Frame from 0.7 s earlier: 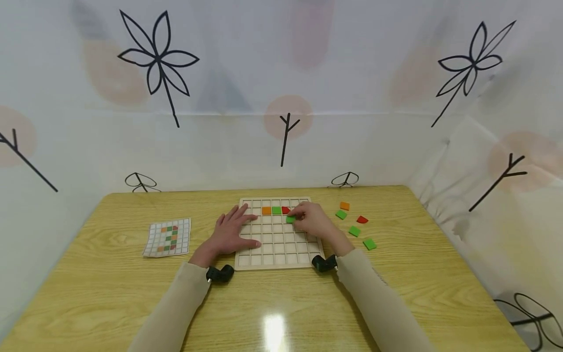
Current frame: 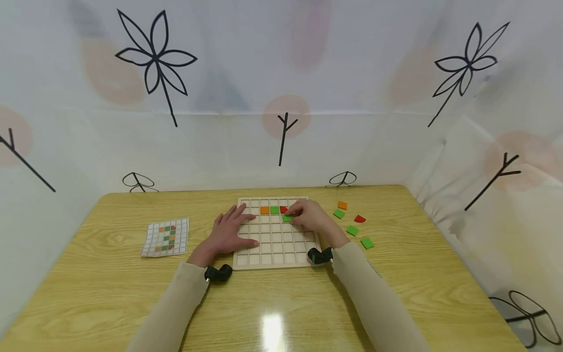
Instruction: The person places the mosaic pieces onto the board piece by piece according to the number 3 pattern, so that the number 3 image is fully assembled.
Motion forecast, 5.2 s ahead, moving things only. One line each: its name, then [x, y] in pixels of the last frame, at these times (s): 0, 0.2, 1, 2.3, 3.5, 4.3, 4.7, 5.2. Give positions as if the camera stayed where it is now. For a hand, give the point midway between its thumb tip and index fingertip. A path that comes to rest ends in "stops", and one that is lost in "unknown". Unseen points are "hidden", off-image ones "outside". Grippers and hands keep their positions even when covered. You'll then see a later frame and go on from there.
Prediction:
right hand: [296, 219] [295, 219] [294, 219] [301, 214] [354, 212] [349, 204] stops

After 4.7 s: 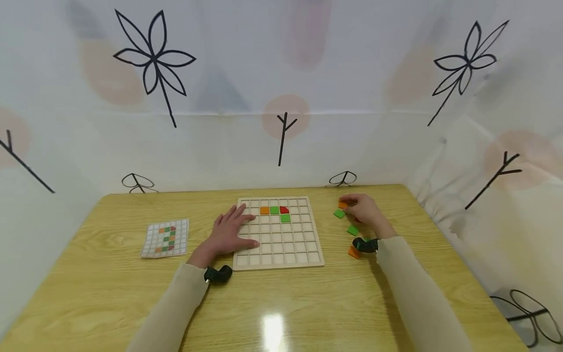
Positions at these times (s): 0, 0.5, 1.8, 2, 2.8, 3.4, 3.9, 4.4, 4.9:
orange square mosaic tile: [342, 205] [342, 205] [341, 205] [336, 207] [308, 220] [293, 227] [289, 228] stops
right hand: [350, 205] [350, 203] [347, 204] [343, 206] [315, 221] [298, 228] stops

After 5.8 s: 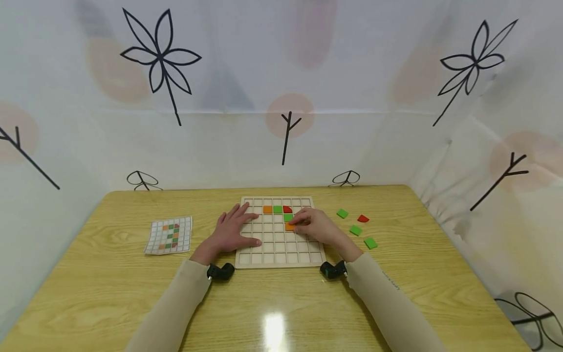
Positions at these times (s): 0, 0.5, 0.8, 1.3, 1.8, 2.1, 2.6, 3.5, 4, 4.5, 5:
right hand: [299, 228] [298, 229] [299, 228] [301, 224] [309, 221] [321, 221] [347, 220] [358, 234] stops

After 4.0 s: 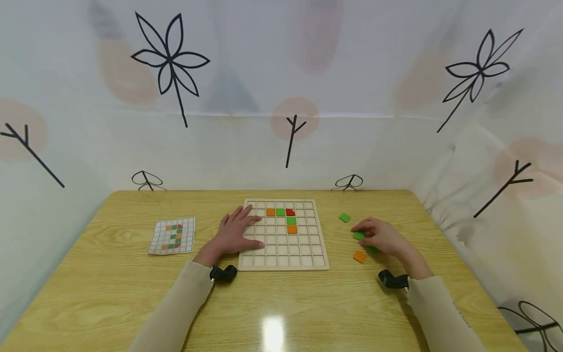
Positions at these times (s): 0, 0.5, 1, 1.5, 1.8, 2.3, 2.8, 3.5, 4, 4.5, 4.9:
green square mosaic tile: [359, 236] [359, 235] [360, 234] [352, 231] [338, 231] [314, 228] [295, 229] [285, 230] stops
right hand: [364, 237] [362, 237] [364, 236] [357, 233] [343, 233] [320, 230] [300, 231] [290, 232] stops

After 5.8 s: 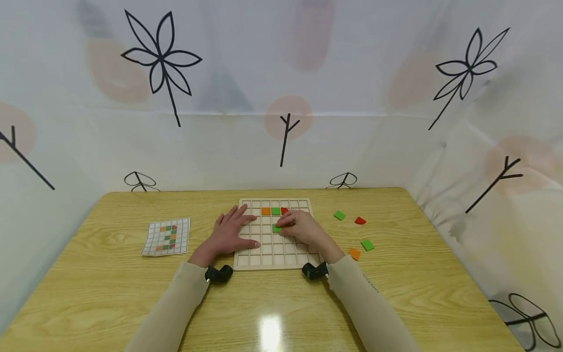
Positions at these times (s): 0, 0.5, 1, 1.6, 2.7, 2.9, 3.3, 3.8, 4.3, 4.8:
green square mosaic tile: [367, 244] [367, 244] [367, 244] [367, 244] [367, 244] [367, 244] [366, 242] [365, 239] [363, 236] [352, 233]
right hand: [284, 231] [285, 229] [295, 223] [333, 222] [374, 244] [374, 244] [371, 244] [370, 240] [369, 237] [358, 234]

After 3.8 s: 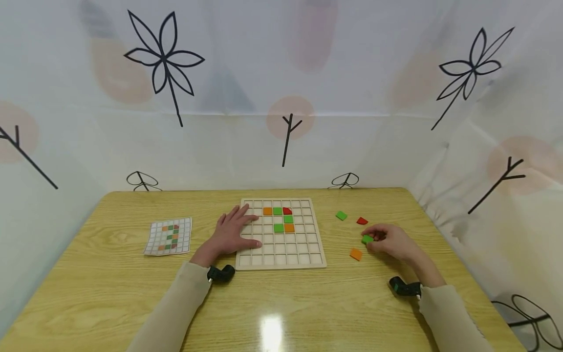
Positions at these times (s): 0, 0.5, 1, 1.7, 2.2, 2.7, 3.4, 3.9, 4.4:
green square mosaic tile: [367, 240] [365, 236] [354, 233] [321, 232] [300, 233] [290, 236] stops
right hand: [372, 241] [371, 238] [360, 235] [327, 235] [307, 235] [296, 238] stops

